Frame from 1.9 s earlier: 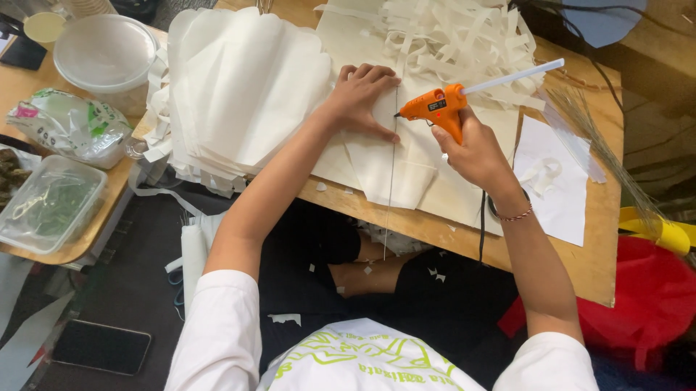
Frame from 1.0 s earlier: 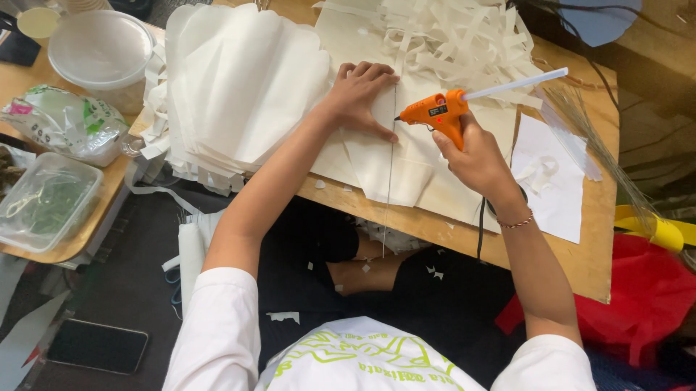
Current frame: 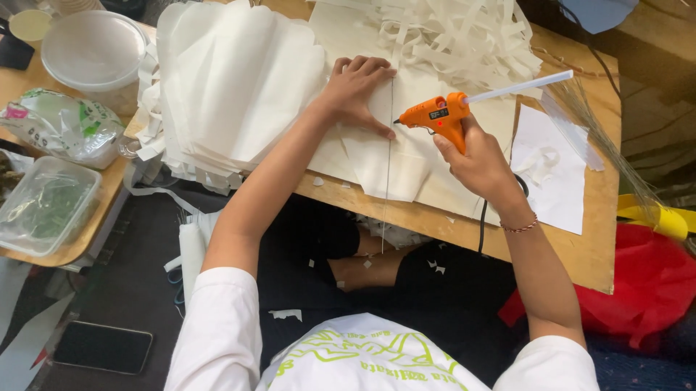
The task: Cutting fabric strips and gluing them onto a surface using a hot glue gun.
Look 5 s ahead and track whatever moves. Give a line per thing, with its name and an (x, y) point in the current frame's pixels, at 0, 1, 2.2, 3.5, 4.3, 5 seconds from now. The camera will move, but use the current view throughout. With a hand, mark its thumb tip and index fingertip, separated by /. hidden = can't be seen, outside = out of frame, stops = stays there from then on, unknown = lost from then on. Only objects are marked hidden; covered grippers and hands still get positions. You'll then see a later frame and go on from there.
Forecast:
orange hot glue gun: (442, 113) (437, 110) (440, 115) (598, 165) (581, 179) (581, 179)
left hand: (392, 140)/(394, 71) (392, 142)/(395, 71) (390, 144)/(394, 71) (390, 141)/(395, 70) (390, 141)/(393, 70) (392, 140)/(390, 57)
right hand: (438, 138)/(442, 118) (436, 134)/(440, 113) (439, 141)/(445, 121) (591, 172)/(584, 179) (515, 126)/(515, 133) (393, 48)/(409, 37)

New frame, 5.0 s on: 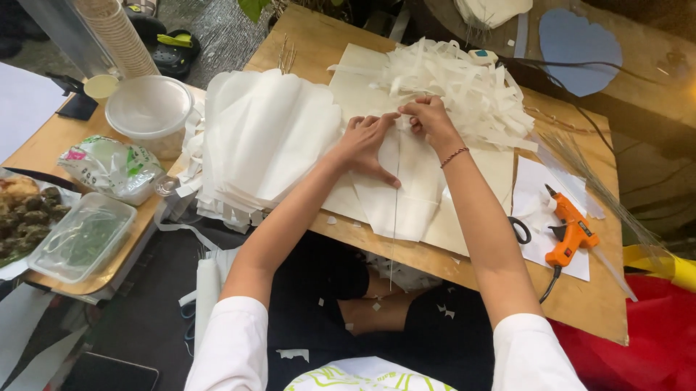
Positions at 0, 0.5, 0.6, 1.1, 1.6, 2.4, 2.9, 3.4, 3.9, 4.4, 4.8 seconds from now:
narrow white fabric strip: (406, 100) (404, 101) (406, 96) (420, 95) (428, 135) (405, 175) (400, 181) (399, 183) (399, 187) stops
left hand: (401, 187)/(399, 117) (402, 187)/(395, 108) (403, 187)/(394, 102) (401, 188)/(398, 102) (401, 190)/(405, 116) (393, 149)/(398, 125) (399, 146)/(400, 129) (404, 150)/(401, 130) (405, 151)/(402, 131) (404, 157)/(402, 131) (405, 161)/(401, 131)
right hand: (402, 110)/(416, 101) (397, 117)/(406, 98) (395, 117)/(405, 98) (433, 77)/(444, 54) (450, 147)/(468, 114) (411, 218)/(426, 192) (397, 227)/(408, 203) (398, 233)/(406, 210) (395, 236)/(402, 215) (391, 236)/(395, 216) (390, 238)/(396, 216)

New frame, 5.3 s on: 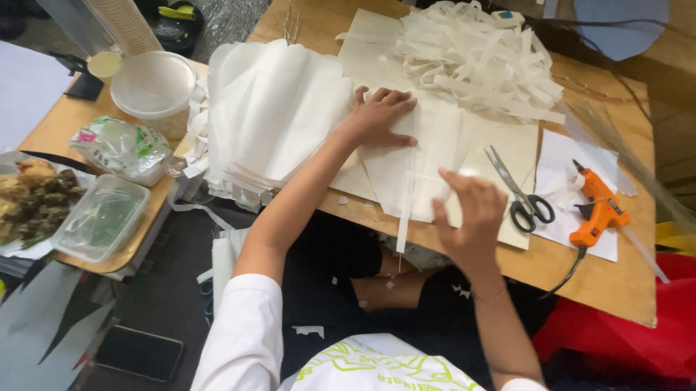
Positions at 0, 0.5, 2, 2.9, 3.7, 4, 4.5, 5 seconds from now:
left hand: (419, 143)/(414, 105) (417, 147)/(418, 107) (407, 117)/(415, 105) (412, 156)/(415, 104) (411, 153)/(414, 102) (411, 150)/(415, 102) (408, 162)/(414, 102) (404, 164)/(414, 102)
right hand: (430, 201)/(437, 174) (436, 132)/(417, 123) (421, 162)/(415, 161) (397, 221)/(407, 213) (406, 216)/(414, 207) (399, 223)/(403, 211) (395, 229)/(400, 213) (428, 172)/(405, 149)

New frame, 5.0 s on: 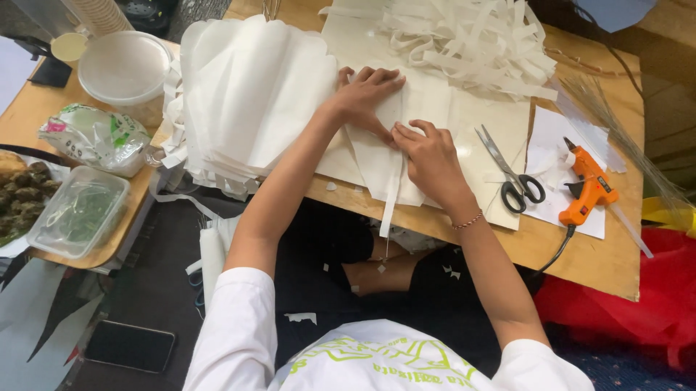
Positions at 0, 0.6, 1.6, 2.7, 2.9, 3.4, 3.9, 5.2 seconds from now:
narrow white fabric strip: (397, 166) (396, 144) (404, 163) (401, 157) (400, 157) (398, 153) stops
left hand: (395, 145)/(403, 80) (403, 104)/(399, 81) (397, 154)/(399, 116) (384, 172)/(389, 160) (385, 173)/(390, 160) (395, 180)/(394, 158) (399, 182)/(396, 159) (392, 175)/(394, 147)
right hand: (420, 153)/(395, 129) (414, 187)/(393, 151) (398, 212)/(415, 203) (405, 213)/(410, 205) (401, 212)/(406, 205) (397, 221)/(411, 213) (398, 241)/(417, 232) (409, 187)/(390, 169)

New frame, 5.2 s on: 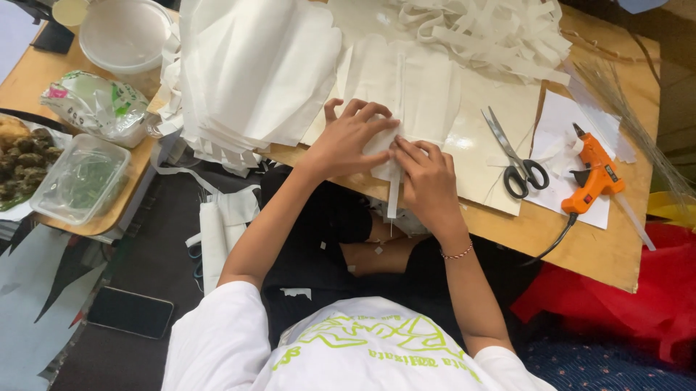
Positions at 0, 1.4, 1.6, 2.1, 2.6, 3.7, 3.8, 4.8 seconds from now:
narrow white fabric strip: (397, 128) (400, 131) (402, 123) (436, 42) (412, 33) (406, 64) stops
left hand: (391, 154)/(395, 126) (393, 140)/(395, 120) (384, 130)/(394, 120) (407, 152)/(401, 99) (405, 160)/(405, 113) (398, 166)/(400, 112) (398, 166)/(400, 114) (396, 173)/(404, 107)
right hand: (409, 168)/(390, 148) (386, 199)/(394, 184) (401, 186)/(402, 176) (436, 32)/(437, 32) (419, 29)/(420, 26) (387, 202)/(399, 193) (386, 201)/(398, 194) (384, 205)/(397, 199)

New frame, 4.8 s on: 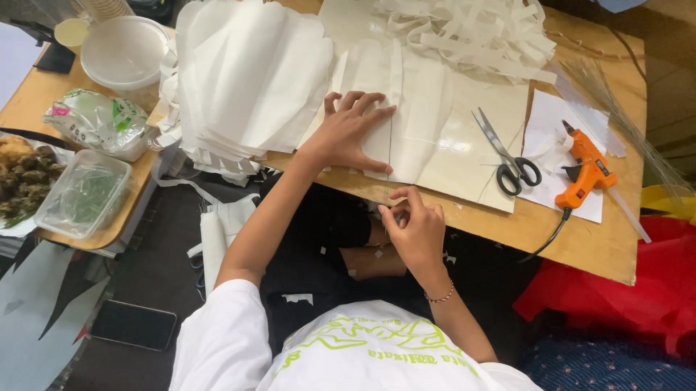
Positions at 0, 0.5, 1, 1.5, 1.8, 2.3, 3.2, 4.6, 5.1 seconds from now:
orange hot glue gun: (592, 166) (592, 166) (591, 165) (596, 163) (623, 163) (563, 127) (449, 114) stops
right hand: (381, 209)/(393, 202) (491, 192)/(508, 191) (598, 169)/(605, 200) (579, 173)/(581, 204) (617, 178)/(610, 199) (560, 153)/(554, 147) (453, 134)/(460, 128) stops

